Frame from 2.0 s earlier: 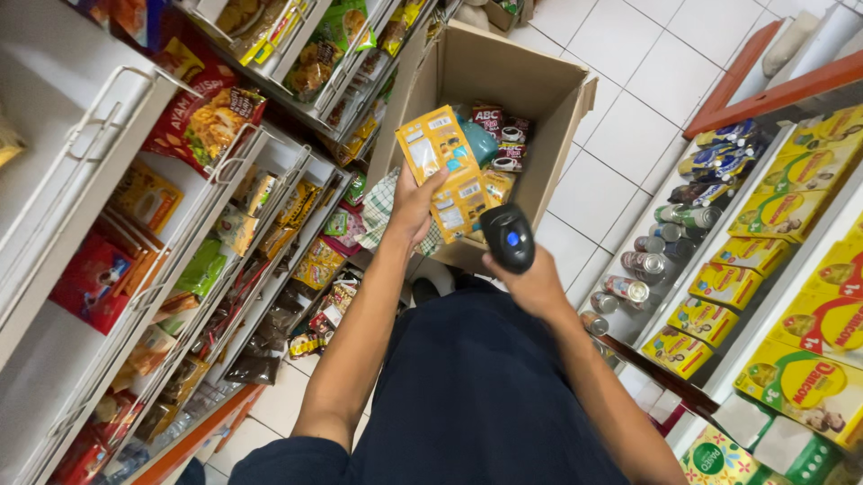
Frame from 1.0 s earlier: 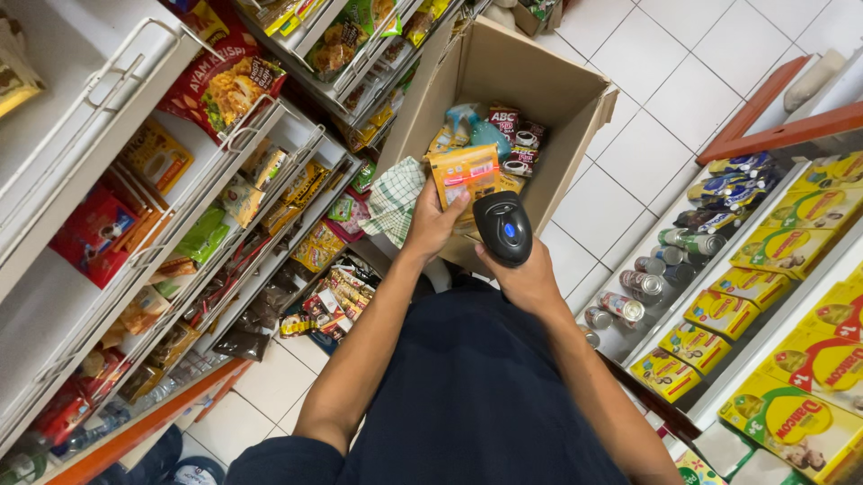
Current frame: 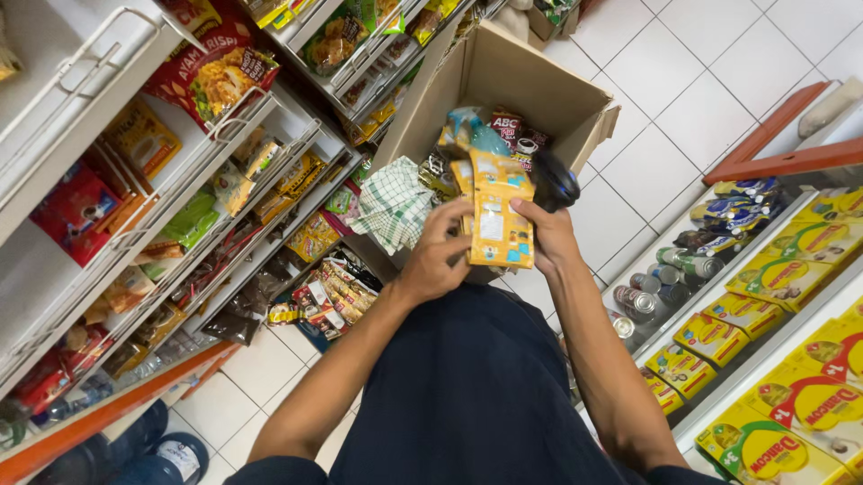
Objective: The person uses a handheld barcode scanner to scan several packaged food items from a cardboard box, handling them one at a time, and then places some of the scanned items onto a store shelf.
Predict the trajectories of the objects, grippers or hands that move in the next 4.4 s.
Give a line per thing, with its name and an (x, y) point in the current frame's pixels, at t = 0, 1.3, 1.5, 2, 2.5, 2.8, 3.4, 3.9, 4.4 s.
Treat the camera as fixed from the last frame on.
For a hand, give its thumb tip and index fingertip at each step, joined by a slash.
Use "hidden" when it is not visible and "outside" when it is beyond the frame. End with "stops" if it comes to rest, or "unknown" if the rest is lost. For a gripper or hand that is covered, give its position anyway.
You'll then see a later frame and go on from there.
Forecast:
black handheld barcode scanner: (553, 181) (461, 188) (463, 190) (415, 258) (443, 250) (480, 224) (522, 207) (549, 161) (527, 186)
bundle of yellow-orange sachets: (496, 213) (400, 206) (399, 213) (387, 182) (407, 187) (436, 185) (454, 177) (486, 197) (464, 208)
left hand: (467, 254)/(476, 239) (404, 196)/(399, 160) (402, 219)/(402, 171) (386, 180)/(378, 144) (400, 180)/(386, 151) (435, 188)/(421, 163) (442, 183)/(443, 165) (455, 243)/(479, 226) (439, 183)/(451, 170)
right hand: (514, 203)/(513, 185) (422, 199)/(437, 179) (426, 198)/(442, 183) (389, 274)/(405, 264) (416, 268)/(431, 255) (455, 245)/(465, 240) (524, 193)/(505, 213) (513, 187)/(525, 177) (486, 221)/(500, 194)

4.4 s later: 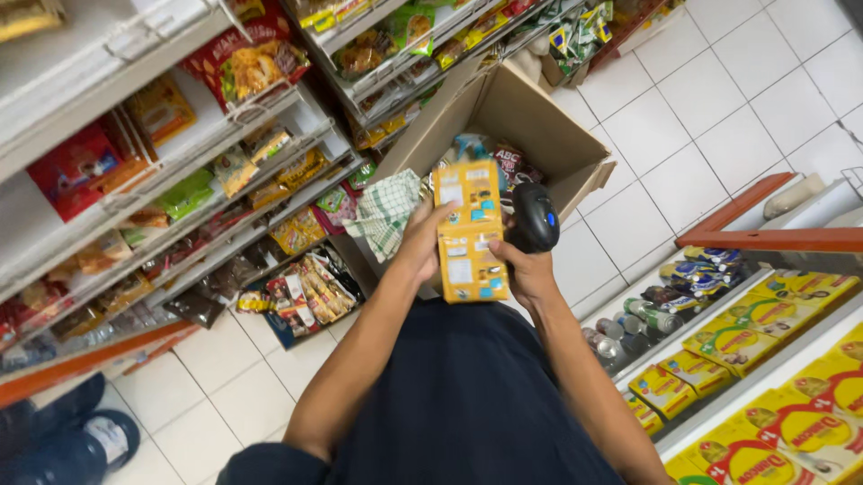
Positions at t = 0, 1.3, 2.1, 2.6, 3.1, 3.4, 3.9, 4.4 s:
black handheld barcode scanner: (534, 217) (496, 248) (500, 225) (541, 201) (550, 198) (540, 207) (545, 191) (555, 179)
bundle of yellow-orange sachets: (471, 230) (444, 169) (460, 187) (501, 221) (482, 216) (480, 201) stops
left hand: (451, 204)/(461, 192) (446, 175)/(426, 138) (459, 187)/(447, 166) (473, 243)/(482, 231) (448, 199)/(466, 192) (464, 191)/(469, 173) (485, 206)/(478, 178) (483, 195)/(474, 175)
right hand: (491, 245)/(507, 221) (469, 270)/(480, 272) (472, 249)/(476, 239) (547, 200)/(517, 204) (506, 233)/(521, 212) (502, 229)/(511, 206) (502, 204)/(513, 185) (512, 200)/(521, 187)

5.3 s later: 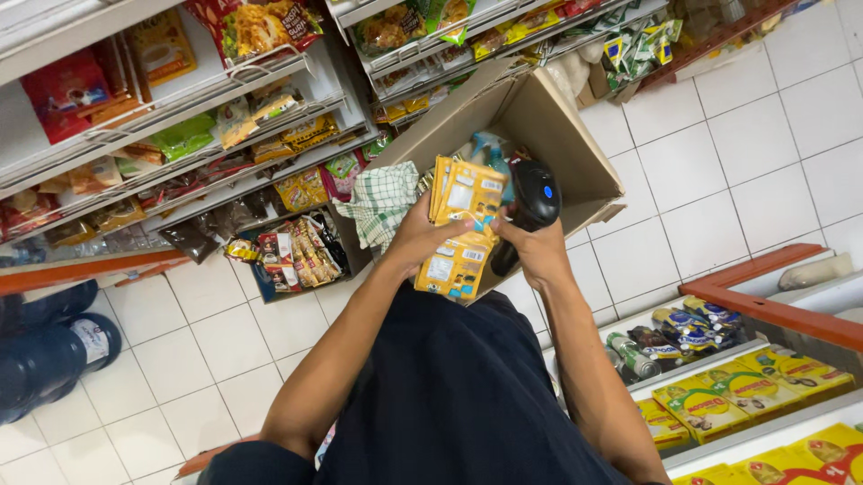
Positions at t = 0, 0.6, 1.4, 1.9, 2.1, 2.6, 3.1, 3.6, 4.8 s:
black handheld barcode scanner: (534, 194) (532, 190) (538, 182) (534, 189) (505, 226) (488, 230) (464, 221) (377, 208) (336, 194)
bundle of yellow-orange sachets: (461, 226) (471, 209) (473, 217) (442, 192) (420, 174) (426, 180) (396, 220) (305, 269) (257, 249)
green and white checkered cloth: (382, 201) (382, 201) (382, 201) (382, 201) (382, 201) (382, 201) (382, 201) (363, 204) (308, 187)
left hand: (470, 223)/(460, 195) (480, 214)/(459, 183) (470, 198)/(469, 184) (435, 176)/(430, 162) (422, 173)/(407, 154) (433, 190)/(413, 167) (402, 226)/(379, 201) (284, 269)/(290, 249) (225, 225)/(244, 194)
right hand: (491, 224)/(507, 206) (500, 221)/(512, 208) (498, 198)/(510, 182) (502, 206)/(506, 206) (481, 250)/(491, 246) (465, 258)/(474, 254) (440, 250)/(445, 238) (364, 237)/(374, 208) (299, 237)/(313, 202)

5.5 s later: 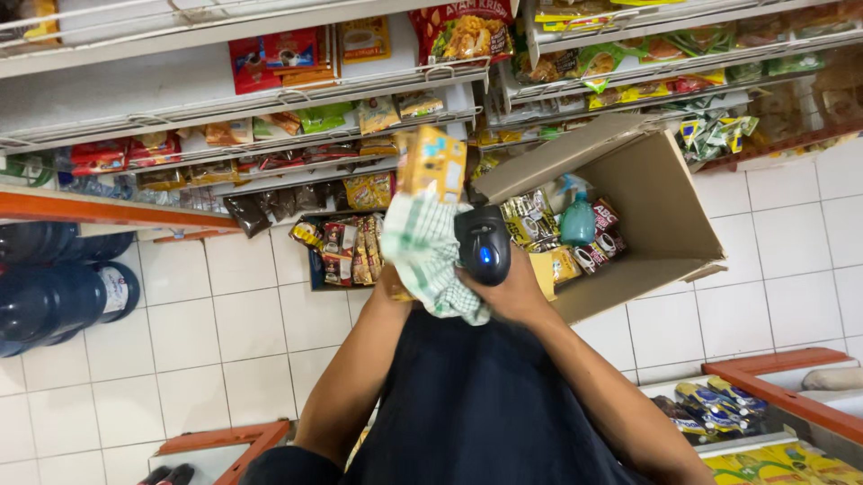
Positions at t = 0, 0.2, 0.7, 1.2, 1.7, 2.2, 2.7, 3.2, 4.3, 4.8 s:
black handheld barcode scanner: (483, 244) (532, 204) (525, 224) (508, 233) (502, 215) (506, 217) (565, 183) outside hidden hidden
bundle of yellow-orange sachets: (429, 182) (430, 253) (423, 240) (440, 257) (427, 257) (449, 251) (468, 166) outside hidden hidden
green and white checkered cloth: (429, 253) (474, 192) (471, 239) (471, 246) (472, 203) (475, 205) (482, 195) (489, 184) stops
left hand: (431, 199)/(456, 198) (434, 211)/(459, 214) (418, 218)/(442, 227) (420, 221)/(444, 227) (400, 233)/(425, 239) (421, 233)/(437, 229) (460, 163)/(445, 137) (146, 4)/outside unknown
right hand: (460, 269)/(473, 250) (488, 224)/(503, 213) (494, 250)/(507, 236) (488, 262)/(495, 242) (494, 239)/(498, 215) (494, 240)/(506, 220) (508, 207)/(521, 177) (377, 70)/outside unknown

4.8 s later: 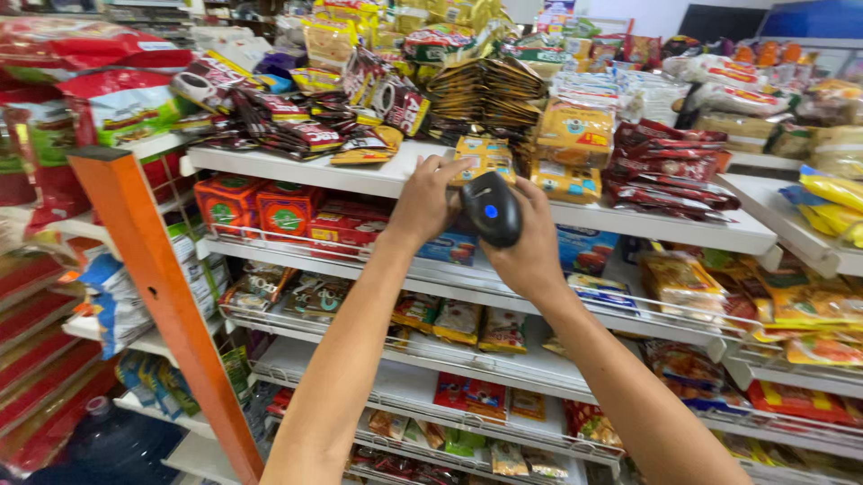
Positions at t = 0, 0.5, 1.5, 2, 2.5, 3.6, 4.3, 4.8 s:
black handheld barcode scanner: (491, 209) (498, 215) outside outside outside outside outside outside
left hand: (470, 192)/(473, 160) (466, 200)/(463, 164) outside outside outside outside outside outside
right hand: (484, 235)/(506, 186) (494, 239)/(510, 199) outside outside outside outside outside outside

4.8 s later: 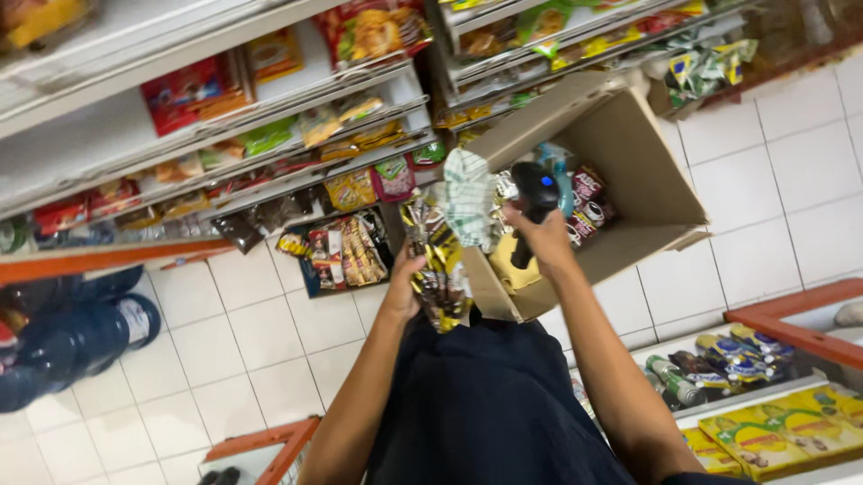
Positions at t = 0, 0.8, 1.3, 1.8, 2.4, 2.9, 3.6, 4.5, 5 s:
black handheld barcode scanner: (535, 190) (438, 218) (376, 246) (372, 257) (435, 259) (488, 242) (461, 250) (353, 246) (218, 282)
green and white checkered cloth: (468, 195) (406, 221) (365, 264) (361, 276) (407, 269) (453, 259) (432, 281) (327, 268) (218, 298)
yellow and dark brown ABC coffee sachets: (436, 259) (403, 280) (327, 244) (319, 244) (377, 236) (409, 253) (385, 257) (349, 313) (170, 255)
left hand: (424, 259)/(426, 228) (382, 258)/(403, 241) (269, 251)/(310, 243) (254, 255)/(298, 238) (339, 231)/(371, 221) (377, 252)/(409, 236) (349, 271)/(358, 259) (301, 301)/(316, 276) (160, 337)/(120, 298)
right hand: (502, 212)/(514, 202) (404, 256)/(423, 235) (346, 285)/(365, 253) (344, 298)/(354, 247) (403, 297)/(418, 254) (453, 271)/(473, 236) (437, 294)/(443, 257) (325, 287)/(336, 261) (198, 325)/(207, 289)

